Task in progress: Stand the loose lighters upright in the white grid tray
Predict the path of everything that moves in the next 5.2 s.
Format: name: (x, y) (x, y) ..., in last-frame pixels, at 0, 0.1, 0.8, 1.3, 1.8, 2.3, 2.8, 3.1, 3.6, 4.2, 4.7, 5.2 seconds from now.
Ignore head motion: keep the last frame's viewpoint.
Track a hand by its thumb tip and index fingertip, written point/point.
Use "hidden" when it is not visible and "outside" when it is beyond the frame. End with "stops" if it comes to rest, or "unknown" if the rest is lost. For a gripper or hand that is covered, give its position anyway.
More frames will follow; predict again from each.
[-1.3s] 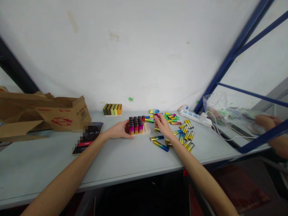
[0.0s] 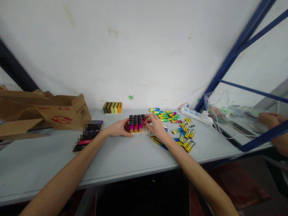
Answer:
red and gold lighter: (177, 121) (177, 121) (177, 121) (178, 120) (169, 109) (156, 119) (155, 121) (154, 119) (146, 120) (145, 122) stops
right hand: (146, 122)/(144, 118) (146, 123)/(144, 118) (178, 119)/(175, 117) (177, 121)/(177, 120) (169, 103)/(168, 106) (155, 111)/(155, 120) (153, 114)/(155, 123) (154, 112)/(152, 121) (148, 118)/(148, 116) (145, 123)/(146, 119) (168, 110)/(165, 108) (175, 116)/(171, 115)

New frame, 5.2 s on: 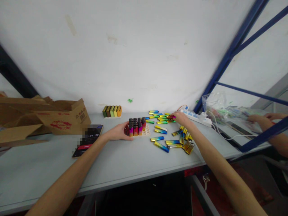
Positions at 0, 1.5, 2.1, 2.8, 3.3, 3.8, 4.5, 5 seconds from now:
pink and gold lighter: (172, 117) (157, 122) (158, 120) (146, 126) (144, 128) (142, 129) stops
right hand: (174, 118)/(171, 117) (154, 115)/(157, 125) (153, 116)/(153, 120) (146, 125)/(148, 121) (143, 130)/(145, 123) (189, 123)/(190, 123) (187, 139)/(187, 136) (178, 149)/(180, 142)

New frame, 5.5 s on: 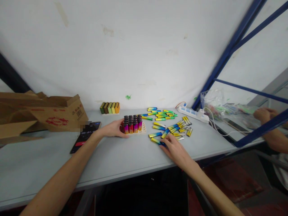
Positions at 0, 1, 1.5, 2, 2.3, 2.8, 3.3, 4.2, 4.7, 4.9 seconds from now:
blue and gold lighter: (158, 142) (156, 118) (158, 121) (151, 123) (147, 124) (142, 127) stops
right hand: (161, 146)/(159, 142) (156, 111)/(153, 116) (153, 119)/(158, 126) unknown

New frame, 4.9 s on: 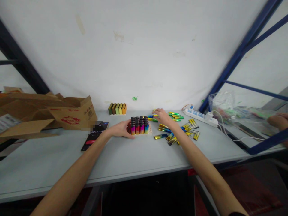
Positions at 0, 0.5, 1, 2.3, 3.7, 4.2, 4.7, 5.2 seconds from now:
blue and gold lighter: (152, 116) (153, 118) (158, 120) (157, 117) (156, 117) (151, 120) (149, 122) (149, 121)
right hand: (155, 116)/(152, 114) (153, 122)/(153, 121) (157, 121)/(158, 123) (156, 113)/(153, 115) (154, 117)/(152, 116) (151, 119)/(150, 118) (149, 124)/(147, 121) (166, 117)/(162, 114)

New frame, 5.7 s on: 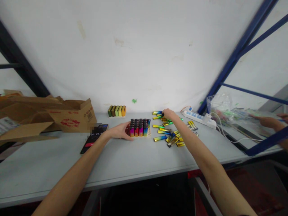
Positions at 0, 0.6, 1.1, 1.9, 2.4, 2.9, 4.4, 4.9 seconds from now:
blue and gold lighter: (161, 115) (167, 111) (167, 114) (163, 117) (152, 124) (149, 125) stops
blue and gold lighter: (157, 112) (157, 112) (157, 112) (157, 112) (157, 112) (157, 112) (156, 113) (164, 110)
right hand: (165, 115)/(162, 114) (167, 108)/(167, 109) (167, 109)/(165, 112) (158, 115)/(161, 120) (153, 122)/(152, 119) (150, 126)/(150, 120) (159, 115)/(157, 114) (165, 110)/(165, 107)

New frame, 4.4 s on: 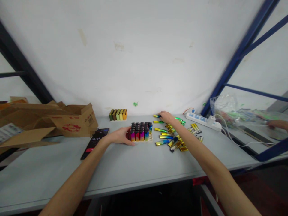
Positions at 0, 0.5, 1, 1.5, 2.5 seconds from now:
blue and gold lighter: (158, 116) (166, 113) (163, 122) (162, 128) (153, 129)
right hand: (161, 118)/(159, 116) (167, 113)/(167, 110) (162, 117)/(160, 118) (157, 125)/(161, 131) (154, 130)/(154, 126)

